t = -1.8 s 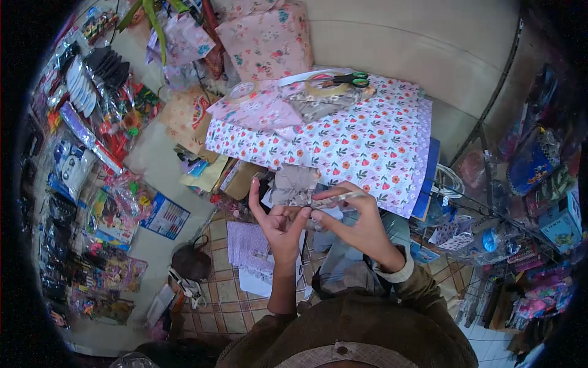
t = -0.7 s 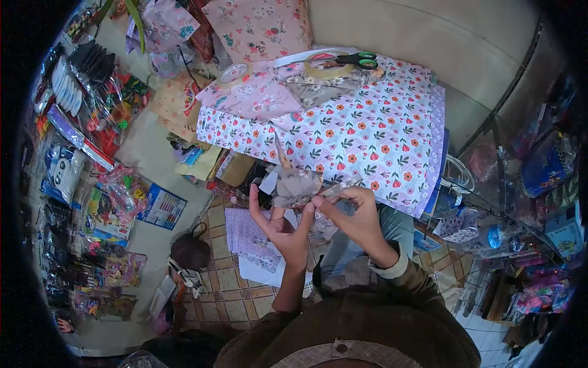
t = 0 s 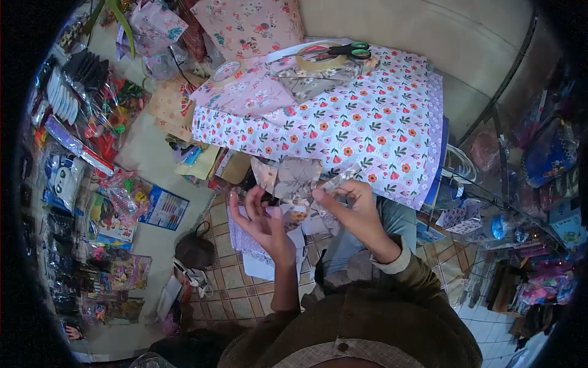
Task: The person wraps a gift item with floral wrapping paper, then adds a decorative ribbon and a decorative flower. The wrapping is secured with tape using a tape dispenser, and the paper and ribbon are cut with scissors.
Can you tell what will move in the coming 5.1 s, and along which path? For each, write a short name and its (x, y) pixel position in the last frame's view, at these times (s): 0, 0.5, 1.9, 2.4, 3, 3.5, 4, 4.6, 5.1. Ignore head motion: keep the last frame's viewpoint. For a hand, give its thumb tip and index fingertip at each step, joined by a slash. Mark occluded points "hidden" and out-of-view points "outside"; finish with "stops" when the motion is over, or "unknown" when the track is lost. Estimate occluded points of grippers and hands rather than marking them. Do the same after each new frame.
grey floral paper bow: (301, 191) (299, 193) (299, 197) (297, 198) (294, 200) (276, 197) (291, 196) (285, 194) (286, 195)
left hand: (279, 206)/(231, 196) (289, 206)/(249, 185) (306, 208)/(265, 184) (302, 207)/(263, 191) (298, 209)/(249, 194) (278, 207)/(229, 203) (290, 209)/(244, 199) (289, 202)/(247, 192) (294, 204)/(252, 189)
right hand: (317, 196)/(318, 199) (313, 196)/(316, 196) (313, 201)/(317, 198) (317, 200)/(316, 202) (310, 204)/(311, 202) (309, 215)/(310, 205) (306, 210)/(310, 193) (305, 207)/(304, 193) (308, 207)/(306, 197)

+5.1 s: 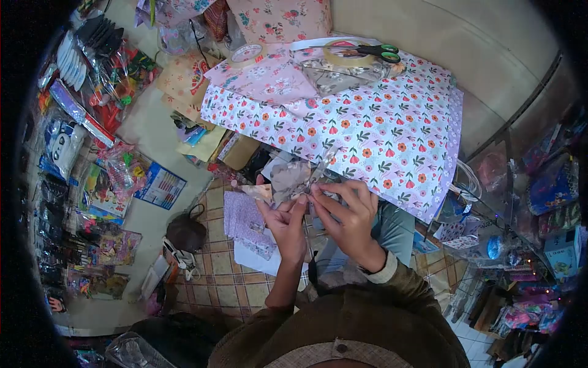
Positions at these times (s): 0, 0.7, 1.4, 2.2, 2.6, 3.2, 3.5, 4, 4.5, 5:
grey floral paper bow: (297, 189) (299, 190) (300, 193) (294, 197) (301, 193) (304, 187) (305, 187) (305, 189) (309, 191) (309, 191)
left hand: (304, 199)/(261, 179) (302, 200)/(251, 190) (301, 204)/(246, 192) (298, 201)/(242, 188) (302, 202)/(254, 188) (302, 198)/(268, 179) (304, 198)/(265, 182) (304, 200)/(261, 177) (307, 201)/(261, 176) (306, 199)/(266, 175)
right hand: (319, 204)/(319, 194) (322, 201)/(323, 188) (319, 201)/(321, 193) (308, 202)/(306, 198) (312, 198)/(310, 194) (318, 191)/(318, 187) (317, 193)/(316, 189) (316, 195)/(314, 187) (318, 199)/(319, 193) (321, 196)/(318, 189)

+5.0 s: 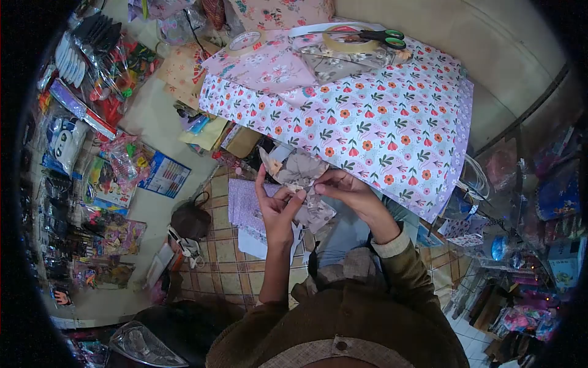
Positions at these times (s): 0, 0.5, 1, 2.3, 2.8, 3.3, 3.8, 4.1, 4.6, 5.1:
grey floral paper bow: (307, 183) (305, 184) (292, 184) (307, 184) (310, 184) (308, 184) (308, 188) (309, 190) (307, 192) (305, 231)
left hand: (303, 192)/(263, 167) (303, 191)/(264, 169) (291, 189)/(249, 179) (306, 197)/(261, 179) (308, 197)/(264, 177) (309, 194)/(269, 177) (290, 198)/(266, 179) (301, 204)/(269, 183) (309, 206)/(273, 177) (278, 212)/(250, 174)
right hand: (319, 190)/(316, 182) (318, 185)/(321, 177) (318, 188)/(319, 180) (316, 193)/(316, 186) (318, 194)/(320, 188) (319, 191)/(320, 186) (320, 192)/(319, 187) (321, 193)/(321, 189) (319, 194)/(321, 191) (314, 226)/(310, 221)

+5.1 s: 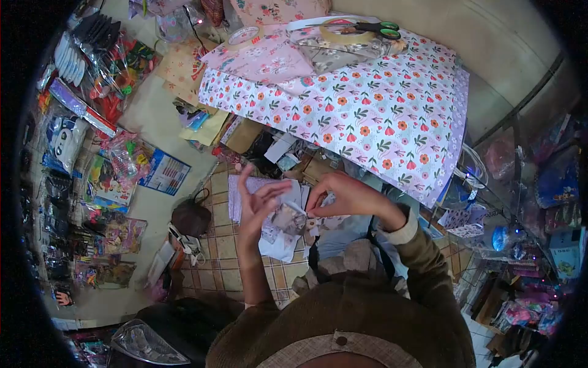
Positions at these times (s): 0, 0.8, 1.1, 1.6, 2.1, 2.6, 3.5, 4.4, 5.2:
grey floral paper bow: (305, 219) (352, 224) (376, 213) (395, 111) (392, 103) (393, 97) (384, 105) (372, 103) (374, 104)
black and green scissors: (371, 27) (371, 27) (371, 27) (371, 27) (371, 27) (371, 27) (435, 90) (435, 114) (436, 108)
left hand: (277, 200)/(250, 163) (335, 220)/(312, 150) (336, 218)/(341, 227) (372, 148)/(386, 149) (373, 127)/(391, 108) (377, 118)/(392, 90) (371, 120)/(380, 112) (356, 116)/(359, 122) (361, 115)/(359, 122)
right hand: (314, 213)/(310, 209) (375, 250)/(369, 202) (388, 229)/(381, 173) (412, 106)/(405, 68) (410, 77)/(408, 58) (407, 54)/(409, 45) (462, 117)/(440, 110) (468, 134)/(452, 132) (467, 134)/(452, 129)

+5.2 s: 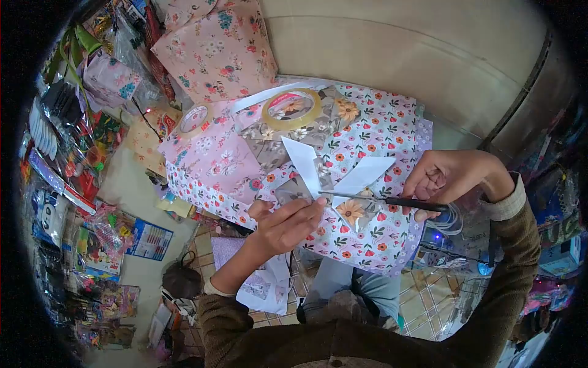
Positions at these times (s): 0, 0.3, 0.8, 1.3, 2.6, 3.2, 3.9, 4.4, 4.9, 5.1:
black and green scissors: (390, 201) (420, 133) (416, 130) stops
left hand: (315, 210)/(313, 220) (314, 210)/(317, 214) (318, 209)/(321, 192) (317, 208)/(320, 185) (318, 234)/(327, 211) stops
right hand: (425, 224)/(410, 216) (438, 152)/(428, 137) (370, 204)/(375, 170) (352, 193)/(350, 187) (343, 188)/(344, 184) (333, 197)/(339, 196) (331, 197)/(341, 196) (329, 195)/(336, 190) (333, 197)/(345, 195) (327, 199)/(348, 196)

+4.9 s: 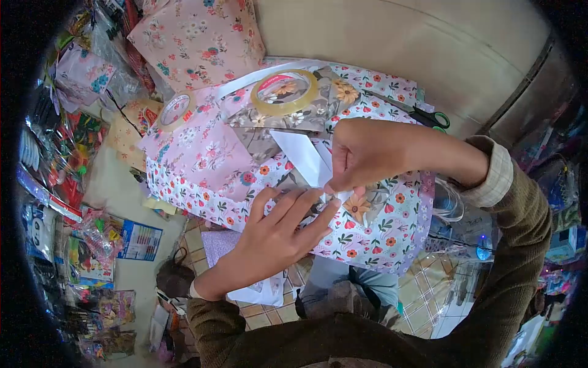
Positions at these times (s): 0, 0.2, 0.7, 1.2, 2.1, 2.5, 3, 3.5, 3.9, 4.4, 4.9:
grey floral paper bow: (328, 193) (328, 193) (330, 192) (332, 192) (338, 187) (345, 189) (369, 184) (391, 185) (398, 195) (371, 158) (330, 155)
black and green scissors: (417, 114) (417, 114) (417, 114) (417, 114) (417, 114) (417, 114) (417, 114) (417, 114) (417, 114) (416, 116) (439, 120)
left hand: (320, 232)/(331, 204) (320, 232)/(331, 204) (320, 231)/(334, 204) (320, 230)/(334, 205) (322, 215)/(330, 194) (323, 210)/(330, 198) (354, 198)/(355, 183) (349, 176)/(335, 120) (380, 191)/(382, 182) (361, 162)/(350, 168) (315, 154)/(300, 154)
right hand: (338, 189)/(349, 186) (332, 193)/(354, 187) (337, 193)/(358, 176) (355, 189)/(382, 171) (388, 123)/(392, 100) (384, 226)/(375, 194) (399, 202)/(395, 172) (414, 183)/(405, 145) (420, 182)/(416, 139) (437, 136)/(432, 117) (457, 142)/(453, 115)

